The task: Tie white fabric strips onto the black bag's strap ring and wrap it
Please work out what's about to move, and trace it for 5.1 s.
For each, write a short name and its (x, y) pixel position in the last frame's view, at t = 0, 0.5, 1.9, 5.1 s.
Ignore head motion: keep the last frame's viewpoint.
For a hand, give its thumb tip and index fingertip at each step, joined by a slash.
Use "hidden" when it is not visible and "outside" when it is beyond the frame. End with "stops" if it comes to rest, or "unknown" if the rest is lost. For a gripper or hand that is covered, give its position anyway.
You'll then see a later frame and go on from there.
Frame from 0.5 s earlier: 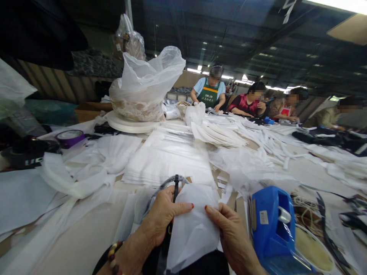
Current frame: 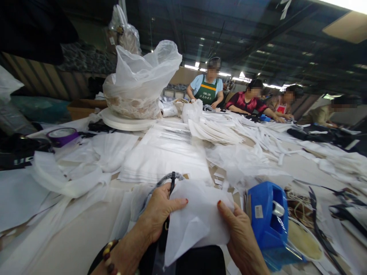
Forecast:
white translucent wrapping sheet: (188, 220) (187, 221) (201, 226) hidden
white translucent wrapping sheet: (220, 215) hidden hidden outside
left hand: (193, 201)/(186, 188) (194, 204)/(185, 186) (188, 194)/(177, 186) unknown

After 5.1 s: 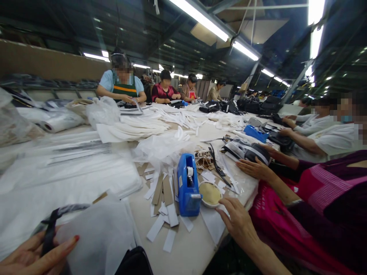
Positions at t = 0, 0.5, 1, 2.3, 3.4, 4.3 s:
white translucent wrapping sheet: hidden hidden (92, 250) outside outside outside
right hand: (217, 210)/(214, 204) (203, 210)/(203, 205) unknown

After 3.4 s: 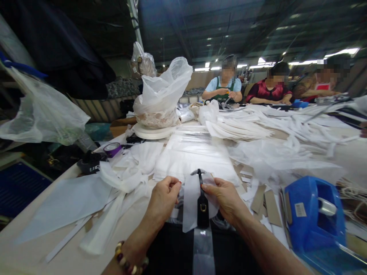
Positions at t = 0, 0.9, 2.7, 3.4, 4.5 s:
white translucent wrapping sheet: (194, 200) (196, 199) (202, 195) (198, 193) (202, 190)
left hand: (181, 185)/(182, 189) (199, 192)/(194, 197) unknown
right hand: (201, 187)/(201, 183) (201, 187)/(202, 183) (214, 206)/(215, 193) (210, 206)/(213, 195) (213, 203)/(209, 201)

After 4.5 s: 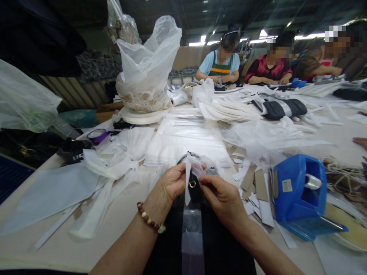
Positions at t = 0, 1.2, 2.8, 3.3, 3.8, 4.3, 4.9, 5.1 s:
white translucent wrapping sheet: (192, 173) (193, 174) (194, 181) (195, 180) (192, 179) (190, 177) (189, 182) (191, 183)
black strap tag with gold ring: (194, 187) (193, 188) (194, 193) (194, 192) (194, 194) (193, 196) (194, 199) hidden
left hand: (197, 167)/(205, 163) (195, 168)/(202, 166) (195, 168)/(193, 171) unknown
right hand: (203, 185)/(198, 184) (205, 204)/(201, 199) (187, 159)/(198, 171) (191, 163)/(194, 165) (194, 162)/(194, 161) (201, 165)/(191, 162) (189, 165)/(193, 168) (188, 162)/(192, 163)

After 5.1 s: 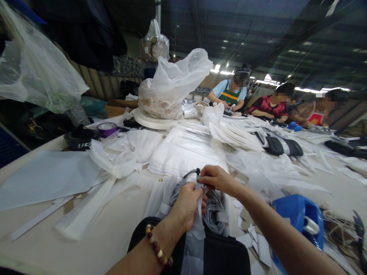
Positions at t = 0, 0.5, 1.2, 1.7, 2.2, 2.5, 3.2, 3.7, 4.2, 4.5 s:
piece of clear tape: hidden hidden hidden hidden hidden outside (251, 215) (205, 182) (194, 181) (195, 182)
left hand: (202, 190)/(205, 190) (203, 193)/(204, 190) (204, 189)/(206, 191) (202, 189)/(204, 192) (203, 190)/(207, 194) (209, 190)/(204, 192) (203, 189)/(204, 191) (201, 187)/(204, 187) (198, 187)/(204, 189) (198, 187)/(198, 183)
right hand: (199, 178)/(202, 179) (204, 181)/(198, 182) (203, 179)/(199, 181) (305, 205)/(302, 205) (328, 246)/(318, 258) outside unknown

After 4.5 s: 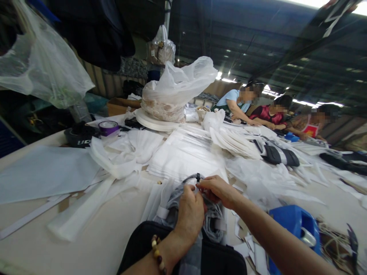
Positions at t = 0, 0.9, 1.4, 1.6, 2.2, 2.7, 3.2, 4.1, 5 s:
white translucent wrapping sheet: (198, 199) (197, 211) (198, 214) (199, 215) (202, 211) hidden hidden (198, 217) (200, 219)
piece of clear tape: (195, 186) (201, 186) (200, 187) (200, 186) (203, 187) (192, 186) (191, 185) (194, 184) (198, 187)
left hand: (198, 192)/(198, 188) (200, 190)/(202, 191) (200, 192)/(203, 193) (200, 191)/(202, 192) (200, 191)/(204, 201) (198, 192)/(205, 200) (199, 192)/(203, 189) (197, 193)/(201, 197) (200, 192)/(202, 200)
right hand: (198, 186)/(204, 191) (206, 191)/(203, 190) (202, 193)/(201, 188) (200, 191)/(202, 189) (206, 182)/(203, 184) (196, 184)/(189, 183) (200, 185)/(190, 188) (198, 181)/(198, 181) (210, 191)/(196, 185)

